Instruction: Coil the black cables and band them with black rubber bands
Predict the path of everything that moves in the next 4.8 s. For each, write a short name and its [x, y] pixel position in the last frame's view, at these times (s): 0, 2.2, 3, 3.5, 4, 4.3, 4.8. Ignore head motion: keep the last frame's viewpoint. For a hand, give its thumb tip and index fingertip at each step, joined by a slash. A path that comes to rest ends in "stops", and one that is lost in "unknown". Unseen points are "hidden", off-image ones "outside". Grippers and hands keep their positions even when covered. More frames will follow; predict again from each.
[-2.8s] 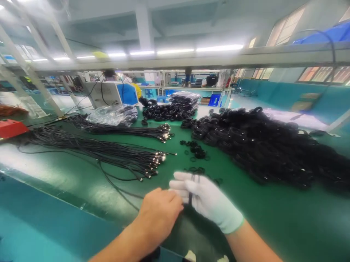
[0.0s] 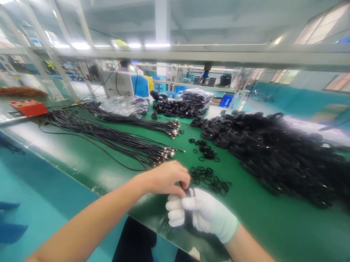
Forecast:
black cable: [189, 212] [157, 244] [167, 260] [180, 240] [196, 232] [194, 213] [195, 197]
left hand: [186, 195]/[183, 191] [160, 233]/[159, 209] [162, 230]/[182, 225] [176, 236]/[191, 229] [182, 219]/[202, 219] [182, 194]/[196, 200] [186, 183]/[191, 181]
right hand: [186, 202]/[178, 200] outside outside unknown

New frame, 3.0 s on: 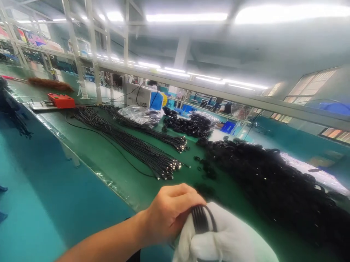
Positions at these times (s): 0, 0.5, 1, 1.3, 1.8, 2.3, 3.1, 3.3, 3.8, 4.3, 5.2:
black cable: [201, 224] [204, 221] [211, 222] [207, 212] [205, 202] [204, 204] [201, 203] [207, 200] [205, 198] [225, 192] [222, 192]
left hand: [196, 208]/[209, 207] [202, 216]/[209, 217] [200, 212]/[215, 214] [197, 197]/[209, 203] [198, 191]/[202, 190] [197, 195]/[200, 192] [196, 194]/[197, 192] [197, 189]/[198, 186] [197, 190]/[203, 192] [194, 189]/[196, 189] [195, 183]/[191, 189]

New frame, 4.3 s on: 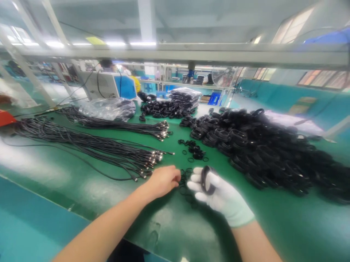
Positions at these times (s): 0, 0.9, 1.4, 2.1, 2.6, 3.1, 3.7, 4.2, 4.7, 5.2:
black cable: [207, 180] [201, 186] [197, 191] [191, 189] [186, 189] [193, 193] [186, 193] [181, 185] [181, 190] [177, 189]
black rubber band: hidden [172, 180] [181, 189] [182, 192] [183, 189] [184, 189] hidden hidden hidden hidden
left hand: [176, 183]/[178, 183] [172, 180]/[169, 187] [177, 183]/[178, 191] [175, 203]/[186, 178] [180, 202]/[183, 199] [181, 184]/[181, 178] [180, 183]/[189, 174] [173, 181]/[184, 174] [173, 177]/[182, 174] [174, 188]/[183, 175]
right hand: [208, 173]/[198, 171] [198, 189]/[190, 179] [192, 197]/[185, 186] [181, 204]/[178, 179] [181, 199]/[179, 178] [189, 213]/[181, 185] [192, 174]/[174, 188] [180, 196]/[175, 180] [183, 188]/[174, 183] [179, 193]/[173, 188]

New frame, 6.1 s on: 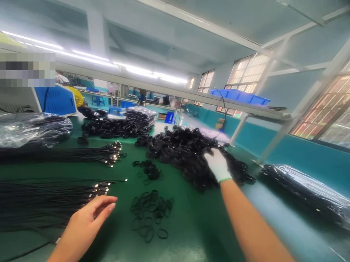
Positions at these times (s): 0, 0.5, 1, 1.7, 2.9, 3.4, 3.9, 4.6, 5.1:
black cable: [22, 236] [22, 236] hidden [133, 229] [137, 251] outside [140, 238] outside [142, 235]
left hand: [113, 207]/[113, 203] [85, 228]/[88, 229] outside [131, 214]/[137, 217] unknown

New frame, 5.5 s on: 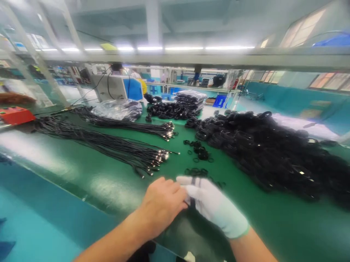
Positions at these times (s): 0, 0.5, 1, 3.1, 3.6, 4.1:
black cable: [192, 199] [181, 214] [190, 193] outside outside outside
left hand: [185, 201]/[180, 203] [170, 191]/[173, 198] [174, 207]/[173, 216] unknown
right hand: [187, 185]/[179, 179] [180, 197]/[172, 194] [190, 176]/[183, 170] outside [256, 227]/[237, 240] [184, 230]/[161, 230]

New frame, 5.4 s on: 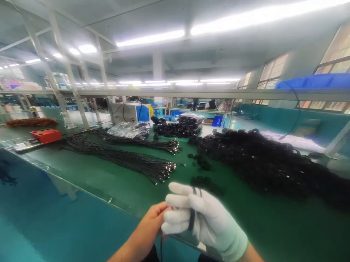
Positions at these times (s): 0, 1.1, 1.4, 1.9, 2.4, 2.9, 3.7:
black cable: [192, 217] [203, 210] [206, 205] [190, 243] [197, 227] [203, 211] [192, 235]
left hand: [175, 205]/[177, 224] [180, 218]/[183, 229] [177, 224]/[181, 234] [182, 226]/[179, 227] [175, 213]/[177, 226] [187, 226]/[188, 238] [182, 196]/[186, 200]

